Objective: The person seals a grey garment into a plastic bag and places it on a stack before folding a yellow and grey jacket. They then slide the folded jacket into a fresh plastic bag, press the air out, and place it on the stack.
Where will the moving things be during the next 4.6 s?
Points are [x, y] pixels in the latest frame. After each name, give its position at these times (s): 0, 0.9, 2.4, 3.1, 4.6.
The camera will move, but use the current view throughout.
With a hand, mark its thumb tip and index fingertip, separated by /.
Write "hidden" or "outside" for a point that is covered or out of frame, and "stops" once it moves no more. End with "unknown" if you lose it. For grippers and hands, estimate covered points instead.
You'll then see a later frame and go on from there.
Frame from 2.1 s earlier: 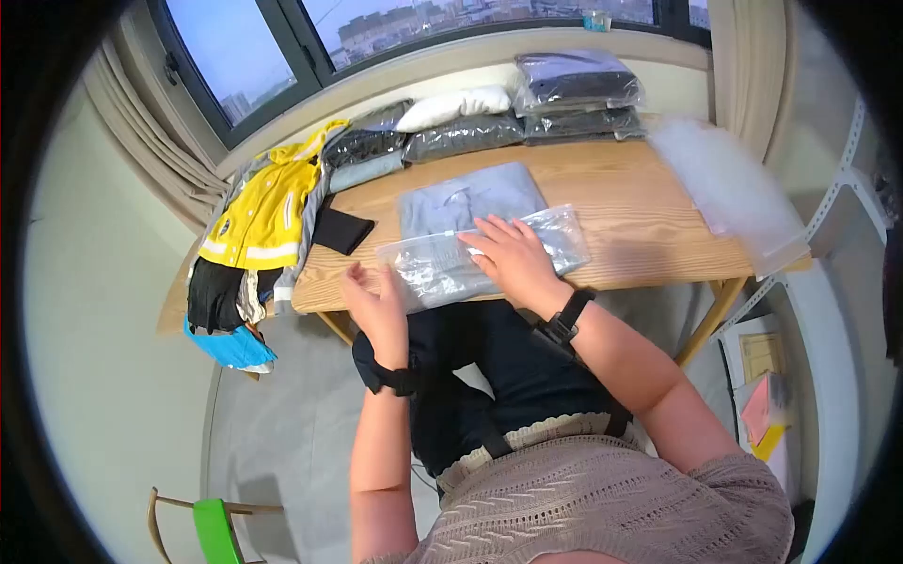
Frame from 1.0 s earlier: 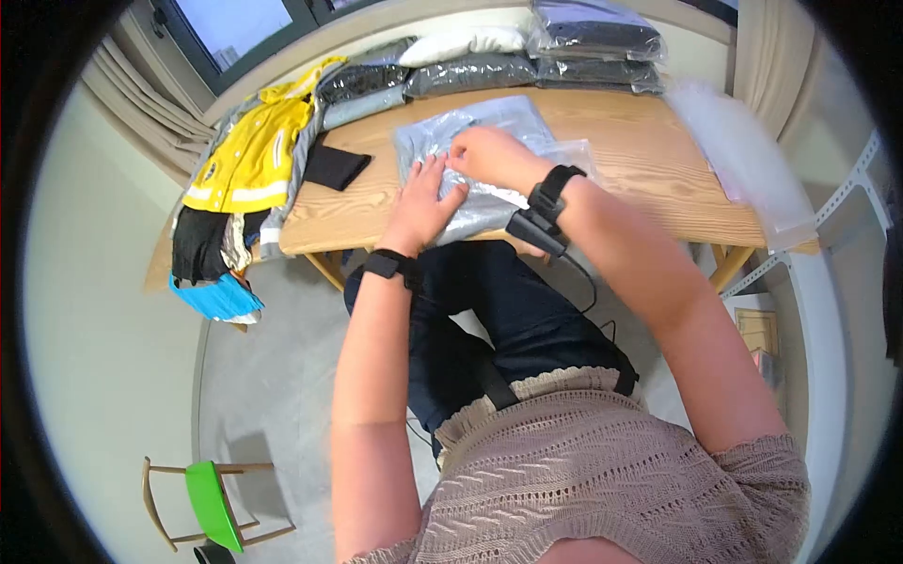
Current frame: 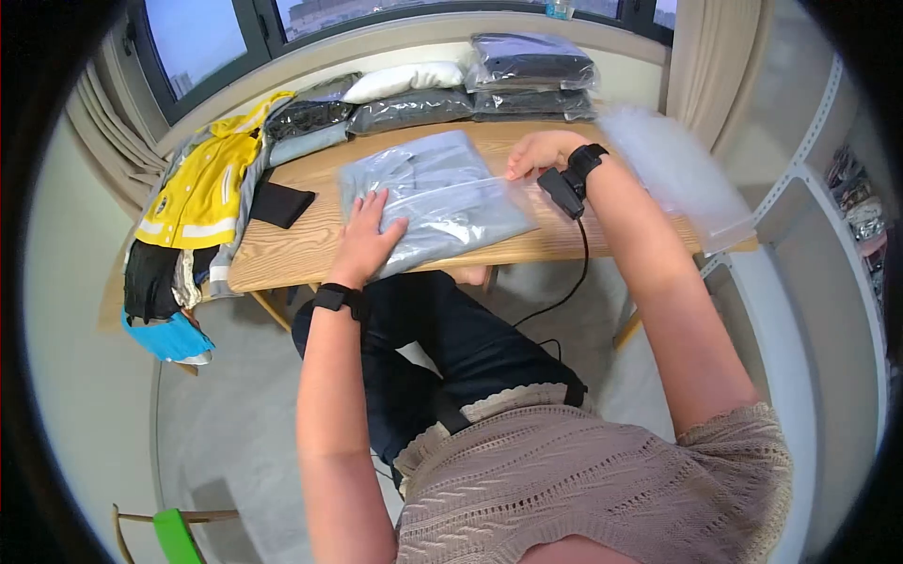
grey garment in clear plastic bag: [435, 200] [415, 194] [456, 165] [448, 157] [519, 37]
left hand: [405, 223]/[385, 191] [303, 255]/[299, 240] [419, 217]/[397, 197] [422, 229]/[395, 200] [430, 228]/[405, 201]
right hand: [508, 181]/[512, 180] [427, 230]/[403, 201] [534, 206]/[525, 186] [489, 162]/[482, 167] [559, 45]/[558, 69]

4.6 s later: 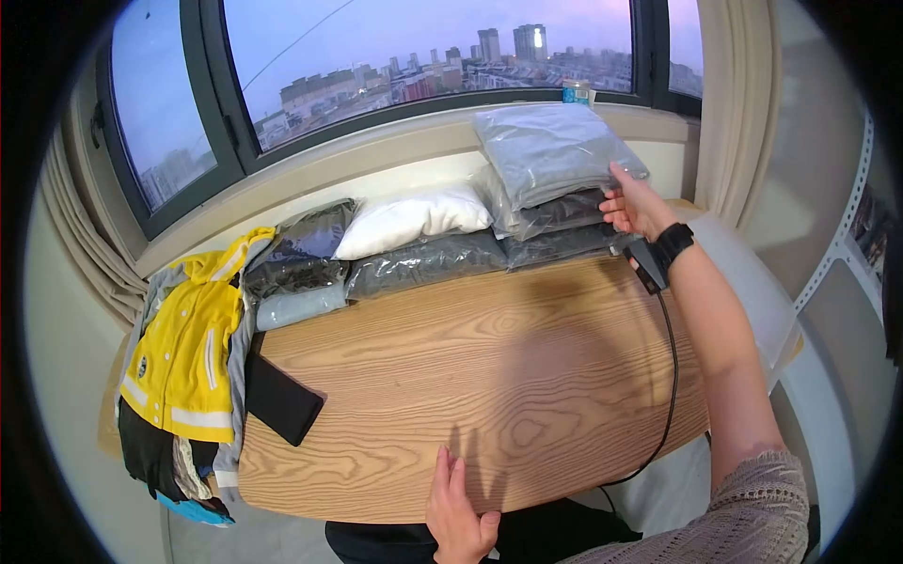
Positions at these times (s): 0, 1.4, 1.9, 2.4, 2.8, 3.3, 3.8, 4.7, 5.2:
yellow and grey jacket: [186, 345] [184, 344] [179, 323] [229, 494] [238, 496] [206, 493] [91, 473] hidden [137, 216]
left hand: [500, 502]/[457, 457] [231, 415]/[223, 411] [128, 393]/[131, 378] outside outside unknown
right hand: [610, 163]/[609, 195] [496, 334]/[488, 349] [492, 342]/[487, 356] [380, 431]/[379, 391] [331, 419]/[296, 382] [280, 328]/[268, 309] [168, 332]/[150, 284] unknown

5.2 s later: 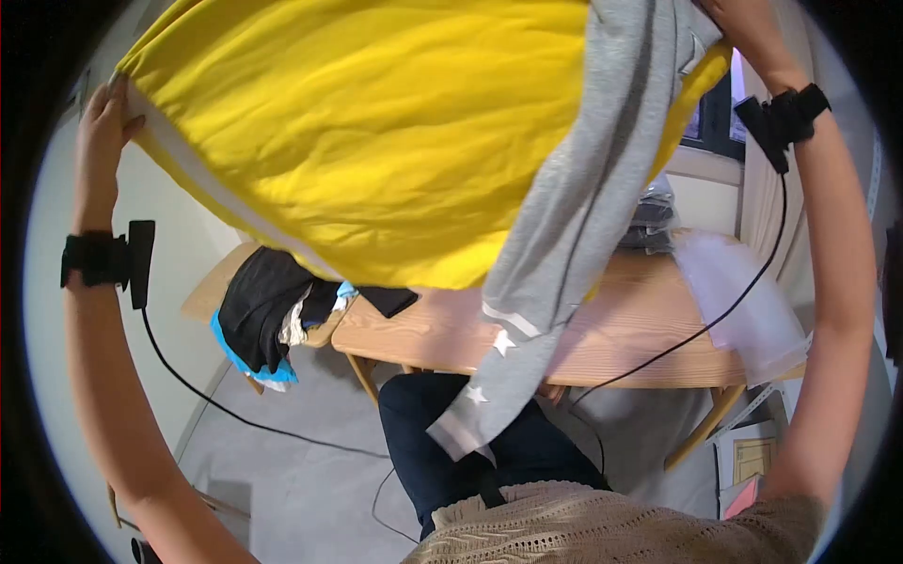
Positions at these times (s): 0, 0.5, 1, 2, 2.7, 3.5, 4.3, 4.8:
yellow and grey jacket: [402, 141] [504, 243] [494, 325] [500, 294] [509, 310] [491, 335] [534, 307] [529, 325]
left hand: [124, 84]/[129, 77] [295, 104]/[298, 122] [399, 262]/[391, 258] [430, 347]/[433, 321] stops
right hand: outside [663, 65]/[652, 54] [583, 244]/[571, 235] [586, 151]/[573, 162] [586, 233]/[594, 233] [563, 283]/[559, 261] [661, 232]/[661, 233] [597, 249]/[600, 240]

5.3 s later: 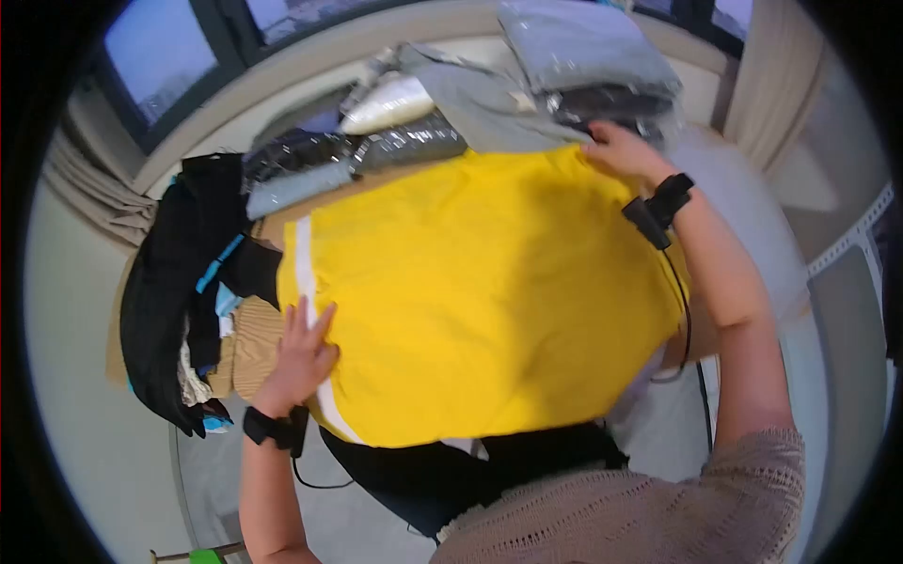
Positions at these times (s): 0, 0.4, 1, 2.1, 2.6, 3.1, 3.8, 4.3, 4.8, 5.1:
yellow and grey jacket: [480, 289] [498, 303] [507, 313] [497, 319] [483, 347] [466, 287] [501, 288] [529, 280] [532, 268] [501, 271]
left hand: [325, 352]/[328, 311] [283, 435]/[274, 413] [334, 418]/[342, 405] [333, 450]/[333, 431] [297, 475]/[297, 457] [277, 382]/[293, 366] [293, 387]/[280, 359] [481, 378]/[459, 337] [358, 227]/[384, 214] [296, 244]/[287, 232]
right hand: [583, 150]/[590, 128] [705, 364]/[701, 379] [668, 382]/[625, 385] [660, 402]/[652, 391] [713, 392]/[701, 375] [638, 240]/[614, 240] [628, 422]/[626, 405] [537, 427]/[513, 374] [675, 276]/[683, 273] [666, 271]/[674, 266]

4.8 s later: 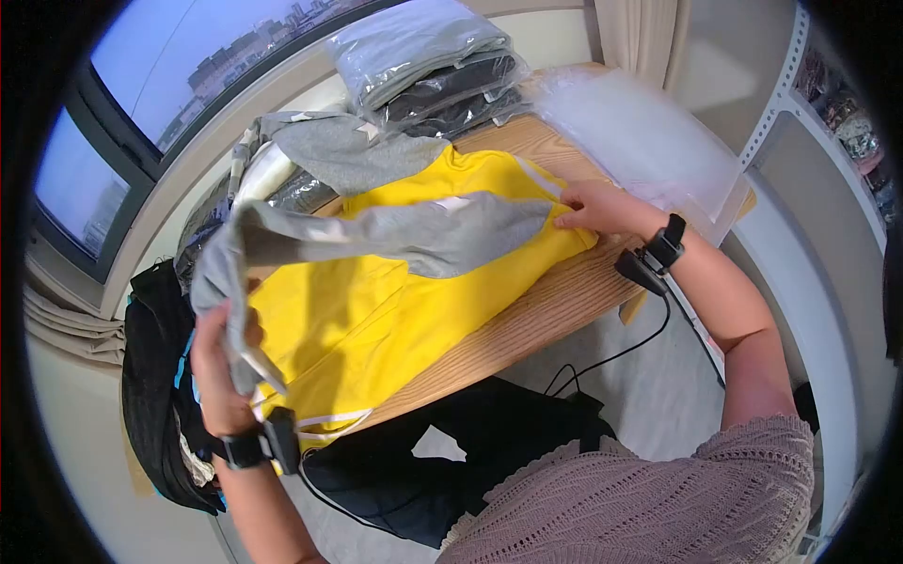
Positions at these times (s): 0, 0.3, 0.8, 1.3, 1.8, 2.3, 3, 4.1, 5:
yellow and grey jacket: [409, 275] [395, 284] [374, 296] [369, 299] [362, 316] [338, 331] [347, 329] [362, 304] [350, 328]
left hand: [224, 305]/[245, 286] [224, 324]/[218, 317] [283, 360]/[276, 336] [161, 368]/[152, 336] [226, 447]/[222, 419] [247, 474]/[240, 437] [288, 441]/[267, 409] [231, 336]/[225, 310] [236, 408]/[252, 389]
right hand: [557, 226]/[571, 219] [548, 225]/[560, 216] [567, 234]/[565, 221] [567, 229]/[566, 220] [567, 225]/[553, 213] [576, 229]/[555, 218] [529, 317]/[491, 285] [402, 151]/[417, 132] [486, 224]/[478, 217]

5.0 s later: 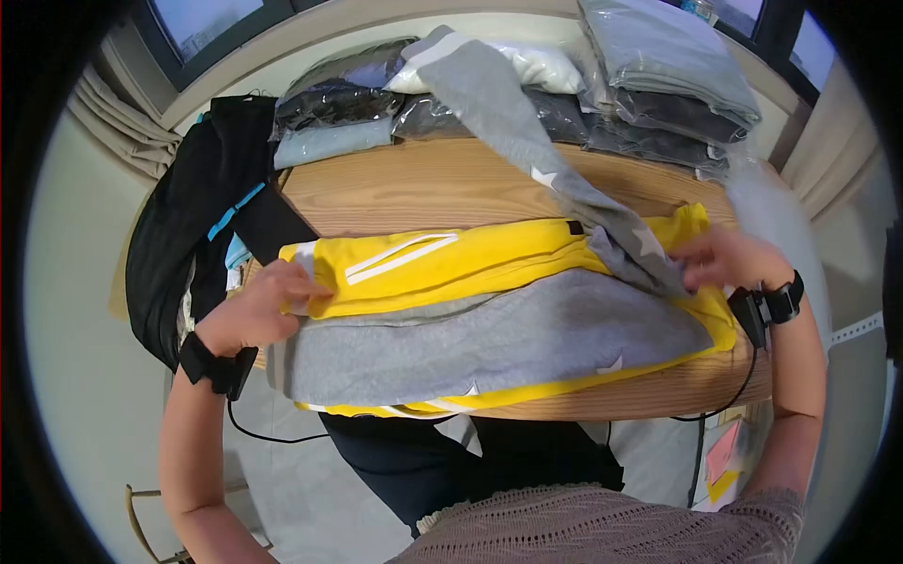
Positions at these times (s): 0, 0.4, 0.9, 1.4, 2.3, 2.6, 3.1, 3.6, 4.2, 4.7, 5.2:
yellow and grey jacket: [508, 313] [513, 303] [551, 298] [598, 291] [567, 305] [499, 317] [496, 312] [530, 314] [509, 312] [509, 303] [519, 298]
left hand: [286, 316]/[320, 304] [383, 201]/[423, 172] [511, 193]/[516, 150] [407, 216]/[399, 168] [348, 392]/[341, 344] [335, 441]/[272, 380] [301, 422]/[303, 405] [161, 317]/[174, 309] [210, 292]/[216, 275] [316, 302]/[312, 264] [517, 328]/[536, 293]
right hand: [689, 291]/[677, 273] [594, 203]/[598, 172] [635, 223]/[605, 203] [705, 233]/[695, 203] [708, 242]/[695, 234] [712, 243]/[699, 232] [705, 239]/[697, 229] [702, 243]/[694, 230] [698, 217]/[685, 217] stops

